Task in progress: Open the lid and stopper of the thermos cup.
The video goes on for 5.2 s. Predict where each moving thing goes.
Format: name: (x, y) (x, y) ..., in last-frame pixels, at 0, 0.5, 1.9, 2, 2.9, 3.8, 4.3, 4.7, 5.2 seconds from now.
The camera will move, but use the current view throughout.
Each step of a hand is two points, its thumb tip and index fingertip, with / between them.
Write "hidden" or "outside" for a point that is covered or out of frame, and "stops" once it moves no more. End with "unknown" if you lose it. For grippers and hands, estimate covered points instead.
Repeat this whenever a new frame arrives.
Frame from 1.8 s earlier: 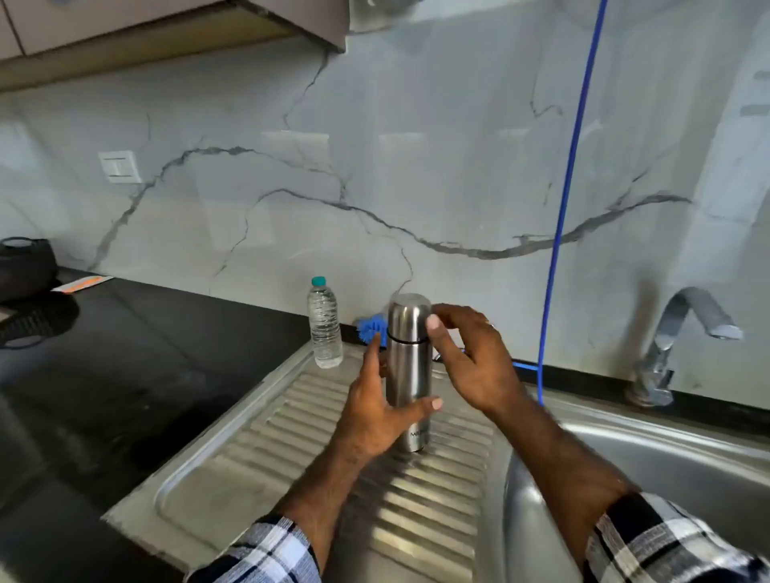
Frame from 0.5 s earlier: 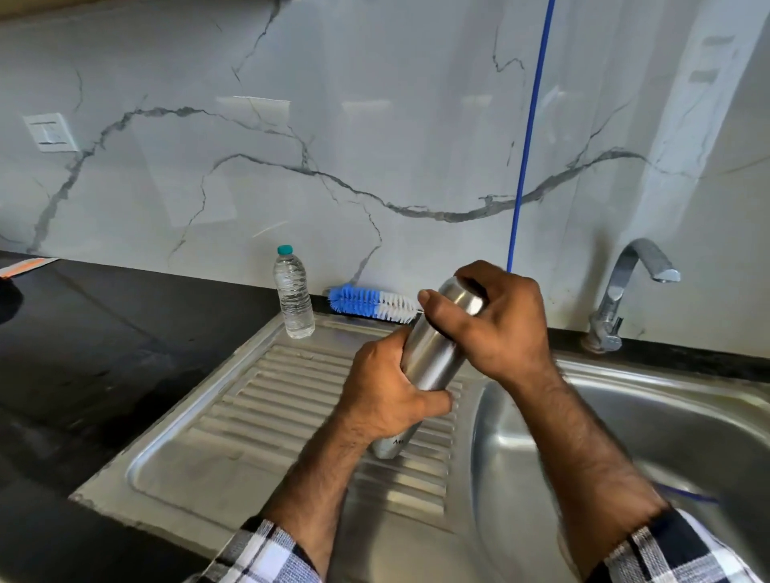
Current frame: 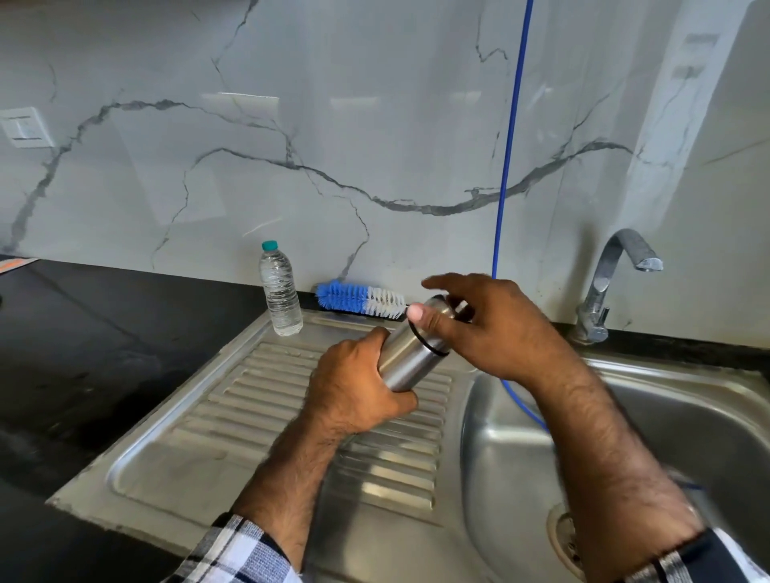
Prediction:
steel thermos body: (387, 375) (380, 369) (362, 358) (356, 355) (310, 338) (498, 407) (483, 403) (468, 397) (459, 392)
steel cup-shaped lid: (436, 321) (428, 306) (349, 259) (343, 241) (386, 369) (393, 371) stops
black thermos stopper: hidden hidden hidden (356, 271) (298, 252) (526, 284) (517, 293) (493, 288) (480, 290)
left hand: (420, 397)/(392, 348) (414, 384)/(384, 332) (394, 355)/(366, 325) (389, 350)/(360, 321) (346, 321)/(301, 295) (544, 411)/(513, 369) (527, 407)/(497, 358) (513, 399)/(481, 353) (502, 388)/(468, 343)
right hand: (413, 312)/(422, 283) (415, 303)/(424, 268) (336, 261)/(343, 230) (352, 241)/(348, 211) (382, 378)/(387, 344) (483, 281)/(519, 299) (472, 299)/(482, 286) (478, 313)/(449, 270) (492, 314)/(441, 280)

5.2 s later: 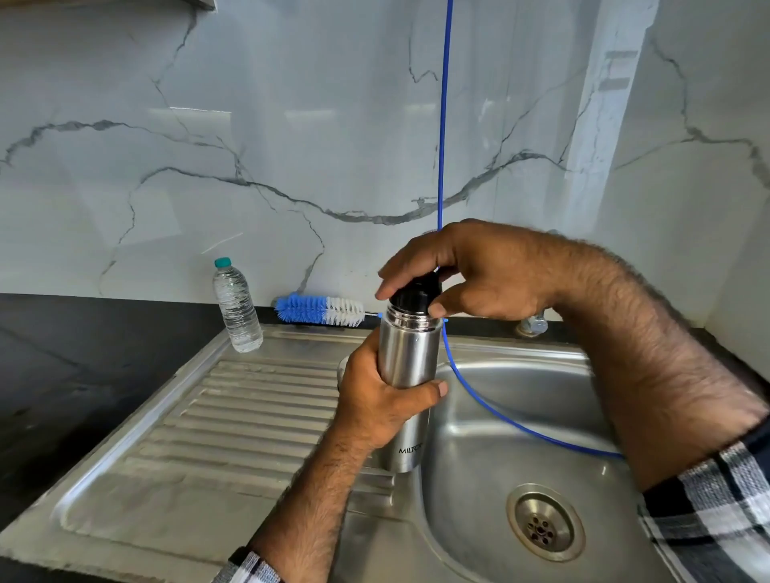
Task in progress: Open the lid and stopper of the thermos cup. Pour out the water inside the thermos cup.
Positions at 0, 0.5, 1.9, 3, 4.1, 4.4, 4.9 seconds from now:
steel thermos body: (407, 389) (396, 385) (313, 356) (193, 350) (400, 364) (537, 355) (620, 460)
black thermos stopper: (415, 293) (401, 286) (369, 237) (272, 396) stops
left hand: (444, 382)/(413, 343) (433, 381)/(403, 344) (352, 357)/(317, 328) (229, 341)/(189, 320) (446, 381)/(406, 325) (485, 420)/(462, 357) (497, 388)/(497, 379)
right hand: (428, 314)/(379, 286) (395, 313)/(365, 272) (375, 265)/(379, 223) (266, 412)/(276, 377) (376, 332)/(395, 305) (521, 321)/(533, 298) (553, 427)/(582, 409)

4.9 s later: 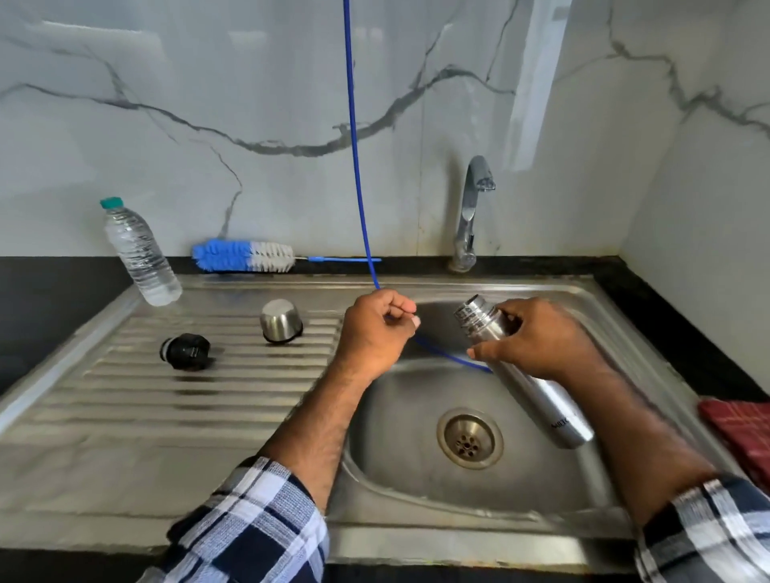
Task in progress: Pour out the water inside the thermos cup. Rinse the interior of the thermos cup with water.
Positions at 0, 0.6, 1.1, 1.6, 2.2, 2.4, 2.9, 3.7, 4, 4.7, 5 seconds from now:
steel thermos body: (527, 375) (527, 395) (536, 386) (538, 377) (544, 375) (542, 375) (518, 374) (484, 329) (486, 320) (471, 325) (470, 323)
chrome faucet lever: (469, 244) (469, 244) (469, 244) (469, 244) (469, 244) (469, 244) (469, 244) (469, 244) (466, 238) (452, 252) (447, 255)
left hand: (419, 320)/(418, 310) (428, 339)/(420, 330) (432, 333)/(423, 328) (423, 327)/(419, 327) (424, 328)/(419, 328) (426, 328)/(420, 328) (423, 327)/(421, 327) (433, 258)/(431, 256) (472, 238)/(467, 229) (447, 249)/(447, 247) (432, 254)/(437, 255)
right hand: (470, 351)/(497, 333) (468, 381)/(485, 346) (473, 386)/(489, 352) (470, 387)/(482, 351) (476, 389)/(487, 353) (476, 393)/(485, 354) (447, 385)/(458, 361) (456, 315)/(484, 294) (461, 304)/(493, 282) (446, 310)/(477, 284) (445, 308)/(475, 282)

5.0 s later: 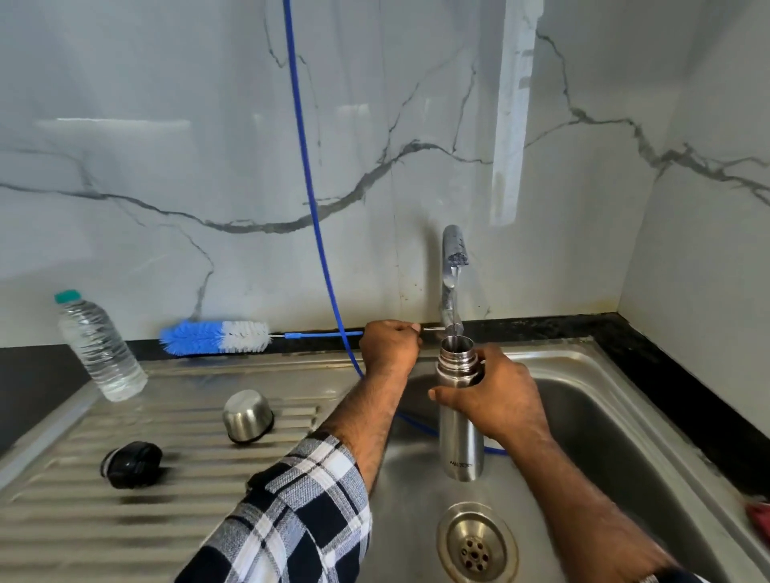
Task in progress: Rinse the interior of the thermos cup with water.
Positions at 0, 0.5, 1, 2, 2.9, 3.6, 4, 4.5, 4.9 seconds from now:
steel thermos body: (461, 409) (460, 409) (462, 406) (456, 408) (455, 409) (453, 408) (453, 408) (456, 407) (484, 388)
chrome faucet lever: (431, 328) (432, 331) (432, 331) (432, 331) (432, 331) (435, 329) (439, 320) (452, 306) (452, 312)
left hand: (415, 327)/(420, 330) (398, 355)/(400, 356) (393, 362)/(395, 362) (391, 360)/(392, 363) (396, 359)/(398, 361) (424, 330)/(423, 327) (432, 313)/(429, 311) (451, 302)/(445, 298) (427, 376)/(424, 352)
right hand: (431, 393)/(463, 359) (432, 393)/(464, 359) (434, 388)/(467, 359) (429, 390)/(460, 357) (427, 392)/(460, 359) (427, 394)/(457, 361) (428, 393)/(457, 360) (431, 392)/(461, 360) (459, 361)/(494, 341)

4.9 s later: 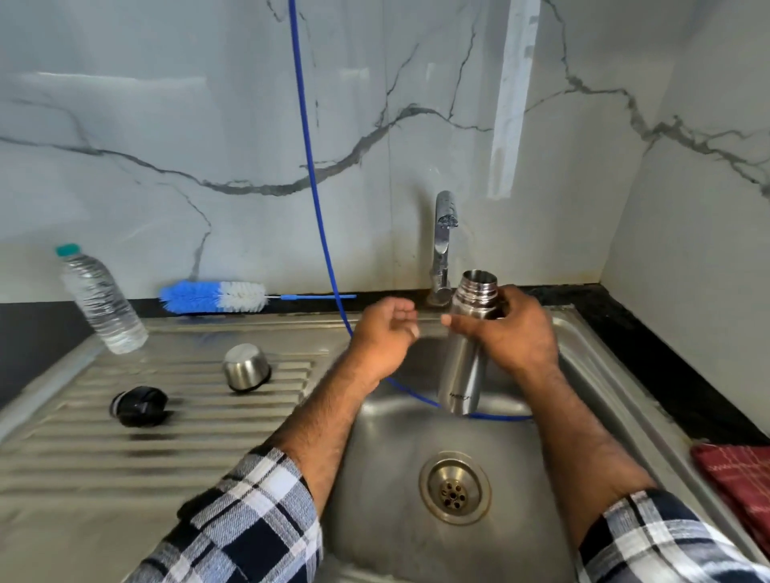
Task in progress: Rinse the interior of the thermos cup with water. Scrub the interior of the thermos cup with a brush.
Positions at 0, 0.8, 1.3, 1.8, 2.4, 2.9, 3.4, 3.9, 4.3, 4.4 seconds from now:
steel thermos body: (467, 344) (344, 331) (114, 279) (132, 286) (114, 262) (175, 344) (133, 383) (156, 382) (191, 375) (187, 370)
blue and white bottle brush: (220, 297) (220, 297) (220, 297) (231, 297) (178, 201) (318, 251) (337, 296) (317, 268) (306, 201) (301, 198)
left hand: (415, 334)/(414, 312) (379, 364)/(346, 336) (161, 299)/(125, 277) (173, 302)/(141, 284) (164, 287)/(128, 262) (214, 389)/(178, 335) (173, 431)/(143, 362) (173, 435)/(155, 349) (213, 429)/(191, 368) (213, 424)/(189, 364)
right hand: (445, 318)/(479, 301) (409, 266)/(398, 298) (237, 295)/(244, 292) (278, 306)/(279, 297) (216, 247)/(215, 250) (388, 305)/(381, 301) (429, 302)/(414, 290) (421, 218)/(390, 214) (403, 99)/(364, 102) (398, 84)/(359, 90)

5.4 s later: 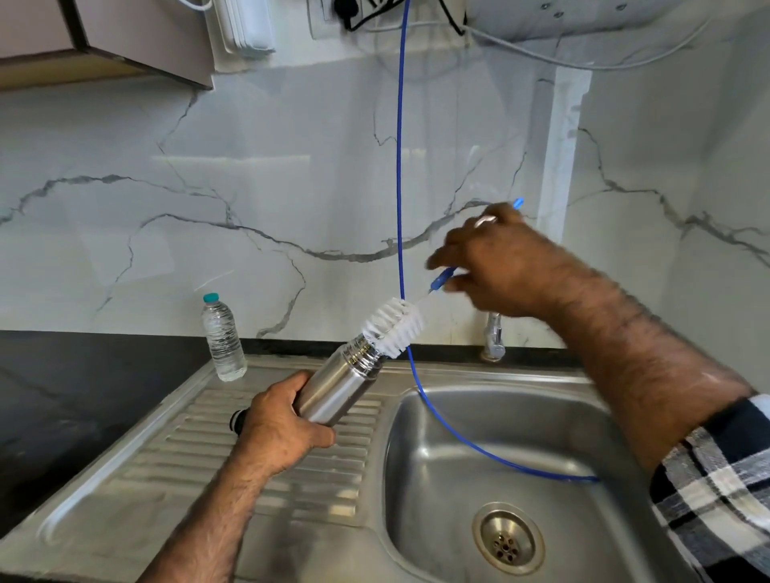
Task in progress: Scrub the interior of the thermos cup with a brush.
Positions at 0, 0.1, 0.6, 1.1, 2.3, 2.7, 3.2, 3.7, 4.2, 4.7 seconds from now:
steel thermos body: (321, 399) (318, 398) (368, 411) (377, 411) (362, 409) (353, 411) (388, 422) (361, 399) (375, 395) (377, 406)
blue and white bottle brush: (385, 334) (391, 337) (456, 388) (467, 405) (452, 395) (445, 398) (472, 408) (448, 393) (455, 387) (471, 400)
left hand: (336, 444)/(322, 395) (335, 444)/(324, 384) (372, 449)/(369, 387) (370, 449)/(380, 391) (364, 443)/(370, 386) (360, 444)/(362, 385) (383, 453)/(393, 402) (363, 433)/(365, 370) (374, 431)/(380, 377) (380, 441)/(390, 387)
right hand: (449, 278)/(428, 261) (477, 268)/(457, 261) (481, 384)/(472, 379) (538, 395)/(538, 404) (529, 391)/(522, 388) (535, 388)/(528, 383) (497, 405)/(491, 403) (518, 388)/(510, 386) (517, 385)/(509, 384) (489, 402)/(484, 397)

